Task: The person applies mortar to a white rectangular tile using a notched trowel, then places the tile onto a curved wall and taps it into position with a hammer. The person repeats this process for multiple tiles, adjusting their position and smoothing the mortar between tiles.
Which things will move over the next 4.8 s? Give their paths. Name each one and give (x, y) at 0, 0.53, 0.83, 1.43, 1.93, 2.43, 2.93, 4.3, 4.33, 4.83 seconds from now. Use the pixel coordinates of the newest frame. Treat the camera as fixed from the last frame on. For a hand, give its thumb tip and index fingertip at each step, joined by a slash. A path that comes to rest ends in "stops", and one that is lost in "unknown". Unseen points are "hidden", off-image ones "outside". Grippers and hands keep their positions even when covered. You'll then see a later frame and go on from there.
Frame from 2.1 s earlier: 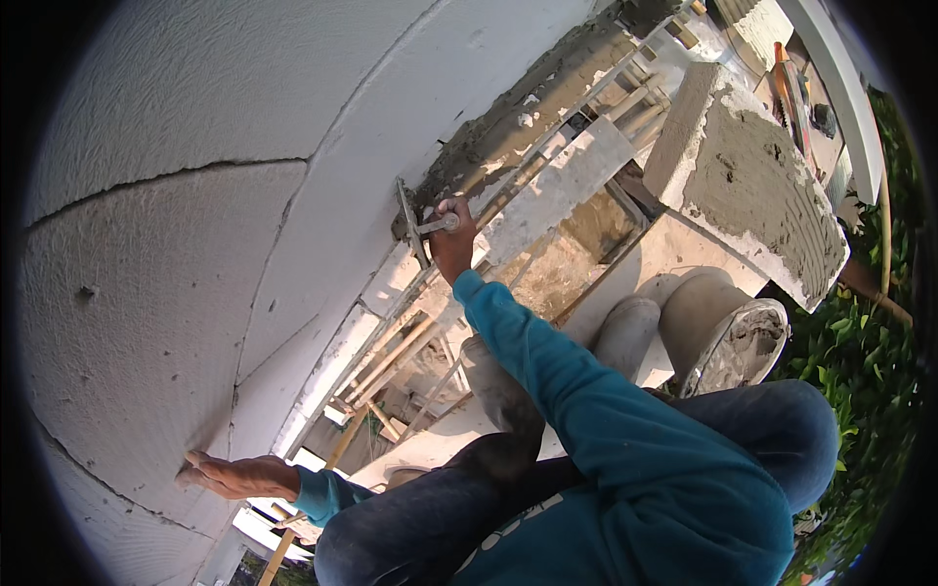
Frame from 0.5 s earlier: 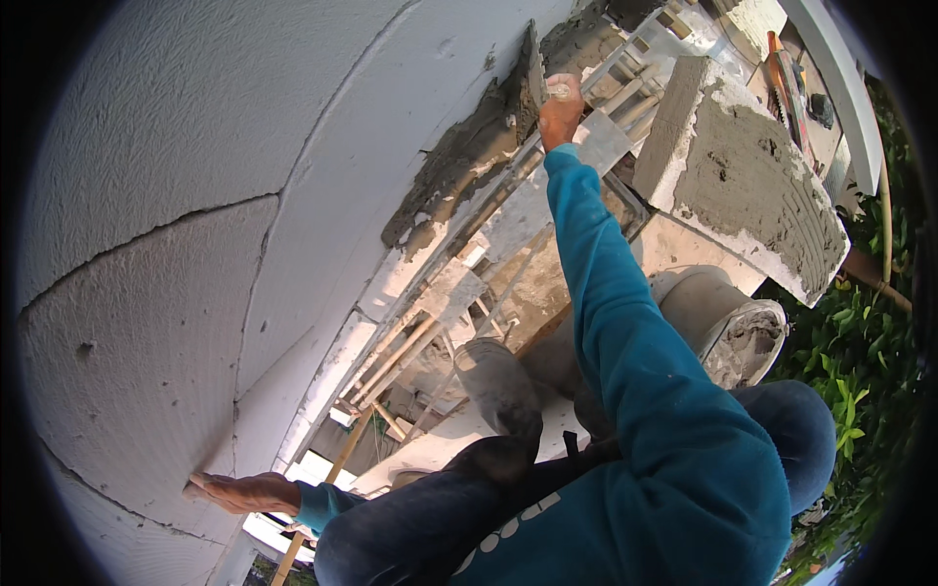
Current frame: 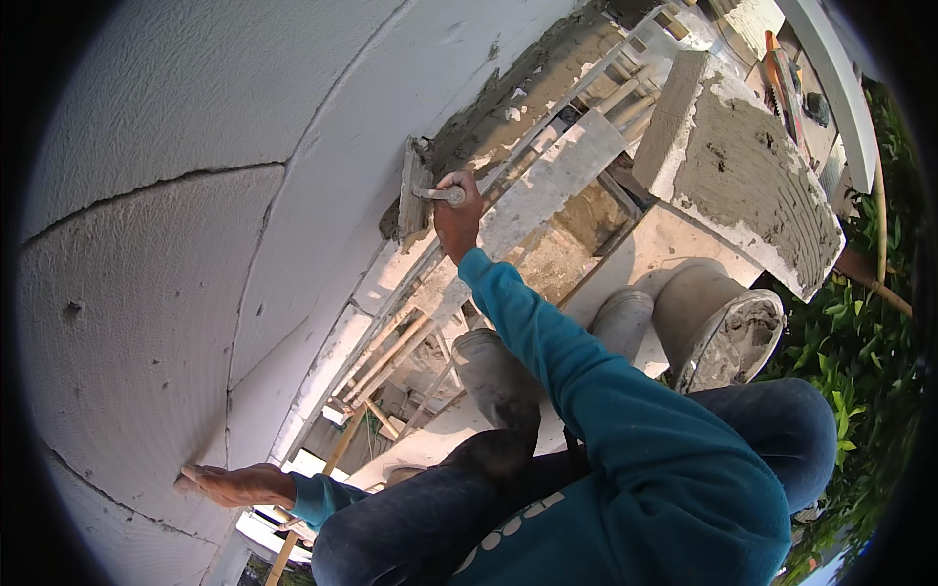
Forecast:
notched steel trowel with wooden handle: (415, 190) (479, 180) (605, 44) (449, 165) (805, 55) (890, 243) (838, 227) (876, 148) (877, 165) (799, 203)
white rectangular block tile with mortar coating: (740, 173) (740, 173) (740, 173) (740, 173) (740, 173) (740, 173) (713, 164) (722, 195) (719, 192) (717, 181)
left hand: (198, 481)/(176, 467) (200, 479)/(174, 475) (213, 482)/(179, 473) (192, 481)/(176, 468) (298, 358)/(314, 266) (733, 270)/(738, 193) (658, 122)/(623, 94) (680, 96)/(655, 90) (679, 96)/(653, 93) (665, 72)/(649, 85)
right hand: (436, 192)/(442, 189) (484, 176)/(492, 167) (595, 61)/(600, 60) (484, 150)/(490, 147) unknown

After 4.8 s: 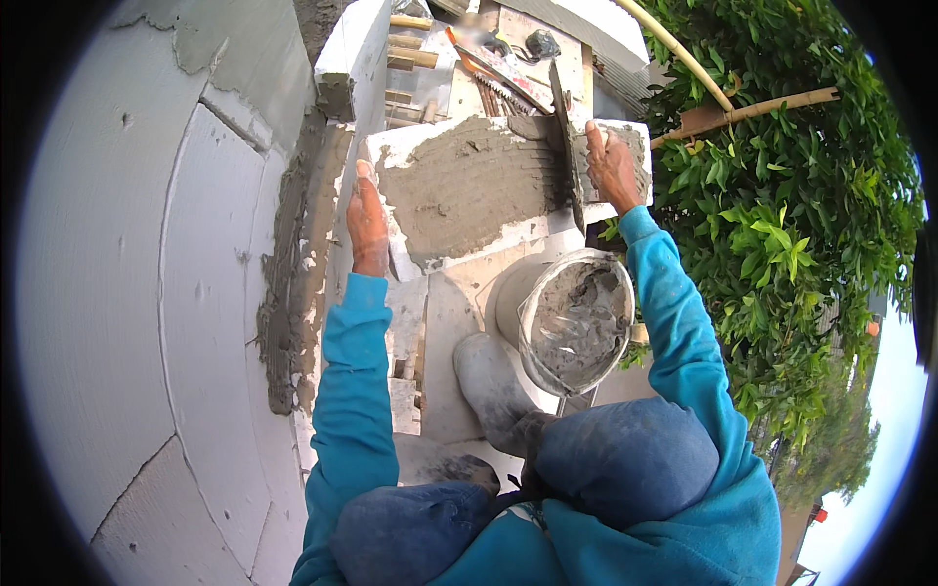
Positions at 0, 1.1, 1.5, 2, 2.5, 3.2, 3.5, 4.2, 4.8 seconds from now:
notched steel trowel with wooden handle: (570, 146) (671, 150) (654, 156) (626, 172) (621, 167) (552, 159) (603, 159) (684, 172) (683, 202)
white rectangular block tile with mortar coating: (495, 188) (527, 185) (519, 178) (523, 175) (508, 180) (510, 185) (510, 182) (539, 164) (560, 162)
left hand: (361, 169)/(375, 173) (384, 190)/(368, 181) (371, 203)/(366, 195) (363, 204)/(366, 196) (359, 198)/(366, 192) (387, 222)/(374, 210) (359, 197)/(388, 198) (371, 145)/(380, 156) (370, 155)/(381, 170)
right hand: (590, 127)/(591, 153) (690, 143)/(672, 160) (675, 147)/(669, 165) (653, 163)/(652, 169) (645, 155)/(636, 176) (580, 144)/(579, 155) (637, 135)/(629, 147) (706, 184)/(689, 184) (700, 216)/(693, 193)

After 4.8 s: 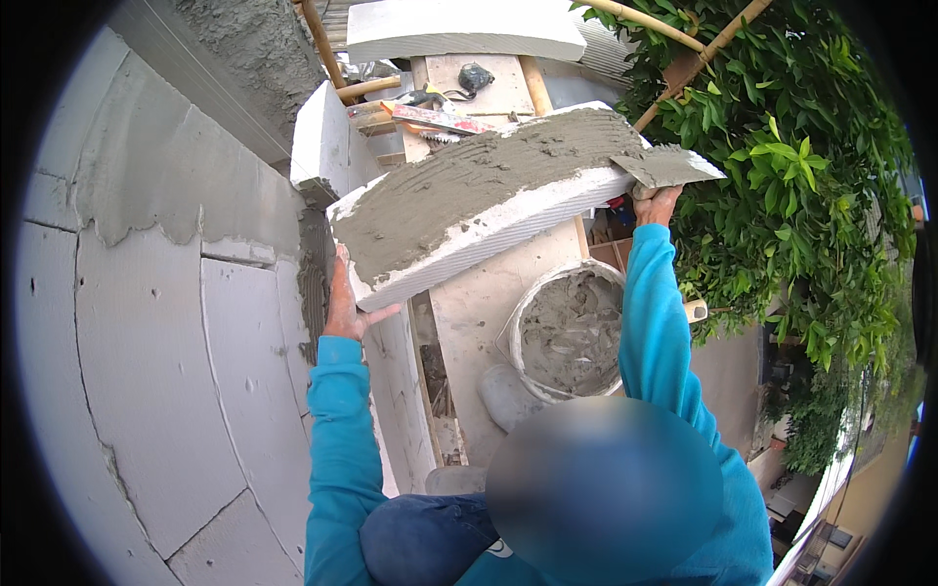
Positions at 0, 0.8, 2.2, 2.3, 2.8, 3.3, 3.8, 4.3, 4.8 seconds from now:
notched steel trowel with wooden handle: (664, 167) (617, 83) (580, 143) (562, 162) (474, 298) (490, 278) (509, 199) (555, 216) (469, 196)
white rectangular block tile with mortar coating: (484, 198) (449, 205) (448, 214) (455, 210) (446, 208) (439, 221) stops
left hand: (342, 248)/(365, 251) (339, 305)/(363, 288) (348, 318)/(367, 298) (353, 313)/(376, 293) (354, 318)/(375, 298) (352, 321)/(369, 301) (338, 315)/(358, 297) (343, 315)/(356, 297) (346, 313)/(361, 296)
right hand: (686, 174)/(671, 154) (644, 84)/(624, 84) (590, 121)/(599, 129) (568, 138)/(584, 153) (474, 265)/(505, 253) (493, 250)/(522, 238) (522, 173)/(545, 187) (564, 193)/(590, 195) (460, 165)/(488, 174)

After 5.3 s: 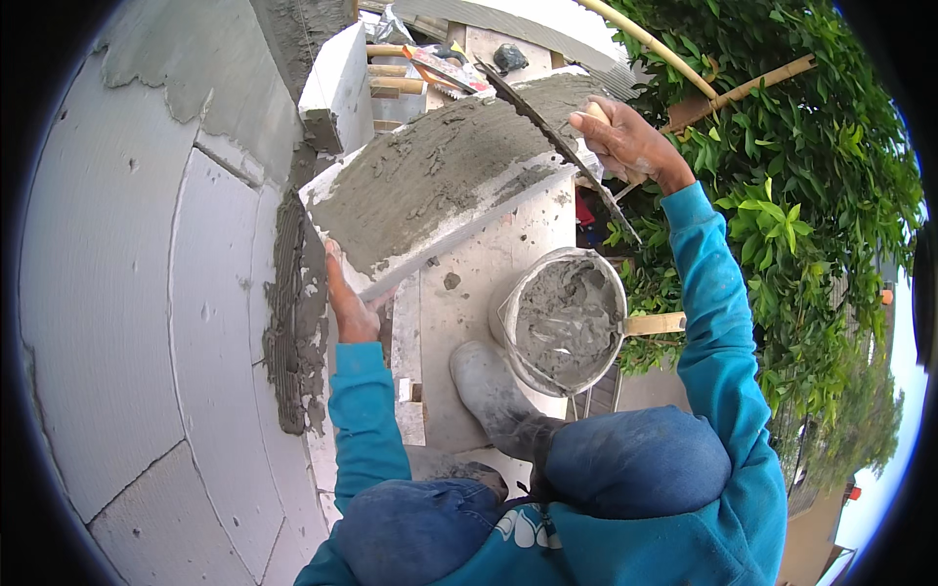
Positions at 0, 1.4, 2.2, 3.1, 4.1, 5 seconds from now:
notched steel trowel with wooden handle: (561, 149) (597, 317) stops
white rectangular block tile with mortar coating: (462, 176) (463, 176) (453, 172) (354, 346) (316, 309) (298, 294)
left hand: (325, 250)/(340, 240) (326, 241)/(339, 236) (342, 248)/(365, 245) (315, 483)/(332, 455) (301, 439)/(312, 415) (302, 419)/(318, 408)
right hand: (570, 117)/(595, 132) (602, 252)/(599, 243) (605, 113)/(591, 111) (408, 168)/(416, 167) (298, 189)/(350, 168) (302, 195)/(343, 179)

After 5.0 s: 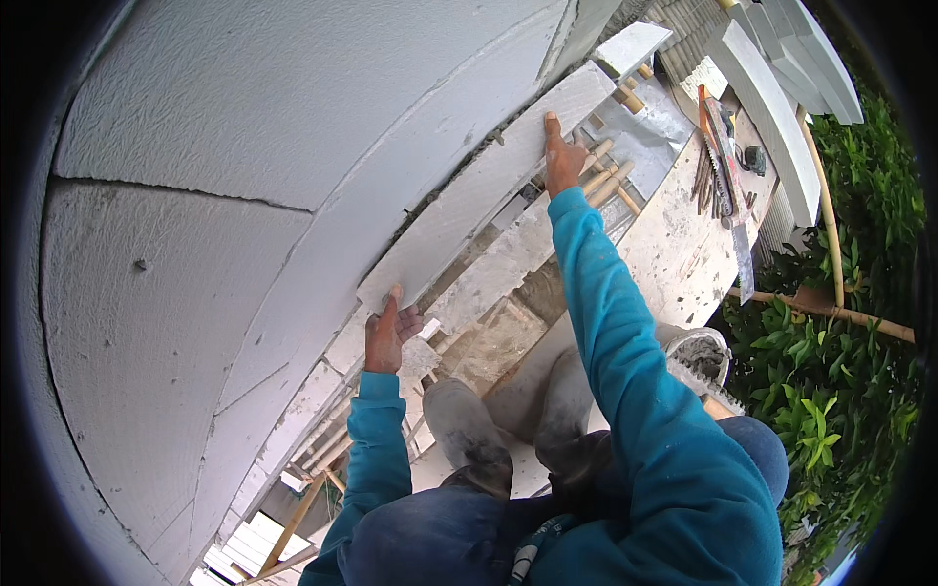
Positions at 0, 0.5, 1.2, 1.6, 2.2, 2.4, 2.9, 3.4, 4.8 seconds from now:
white rectangular block tile with mortar coating: (481, 188) (490, 181) (496, 180) (488, 176) (479, 180) (483, 189) (477, 179) (498, 171) (479, 186)
red and white claw hammer: (724, 144) (724, 144) (724, 144) (724, 144) (724, 144) (724, 144) (724, 144) (735, 151) (591, 247)
left hand: (391, 292)/(404, 293) (400, 297)/(402, 301) (404, 287)/(407, 293) (415, 288)/(410, 291) (421, 295)/(410, 294) (423, 290)/(414, 289) (405, 291)/(398, 295) (422, 288)/(415, 290) (392, 284)/(399, 275)
right hand: (550, 115)/(580, 132) (529, 129)/(553, 152) (531, 123)/(555, 145) (555, 130)/(559, 146) (540, 171)/(519, 157) (557, 180)/(538, 172) (511, 184)/(511, 185) (736, 171)/(746, 187) (545, 203)/(546, 203)

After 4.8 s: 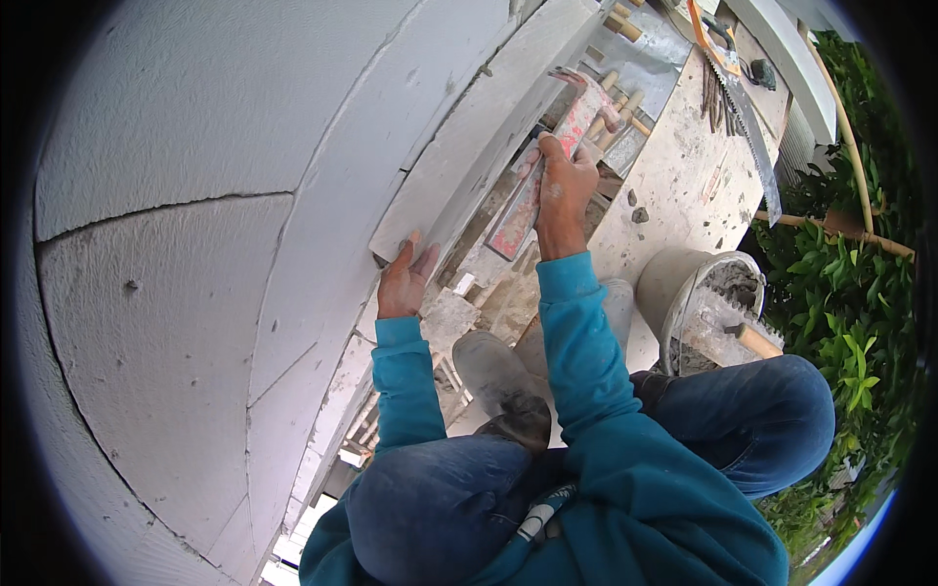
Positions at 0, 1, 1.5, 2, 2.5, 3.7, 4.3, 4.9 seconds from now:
white rectangular block tile with mortar coating: (476, 132) (481, 136) (482, 128) (486, 121) (485, 116) (504, 108) stops
red and white claw hammer: (557, 154) (518, 196) (549, 164) (546, 141) (566, 137) (598, 106) (597, 91) (602, 84)
left hand: (405, 245)/(411, 235) (397, 245)/(402, 232) (401, 240)/(405, 228) (406, 238)/(407, 229) (406, 237)/(407, 225) (479, 174)/(466, 127) (473, 168)/(470, 116) (477, 167)/(473, 117)
right hand: (542, 135)/(544, 136) (505, 190)/(501, 193) (527, 158)/(520, 165) (533, 142)/(526, 151) (549, 134)/(541, 139) (563, 102)/(559, 107) (577, 92)/(575, 94) (575, 90)/(571, 94)

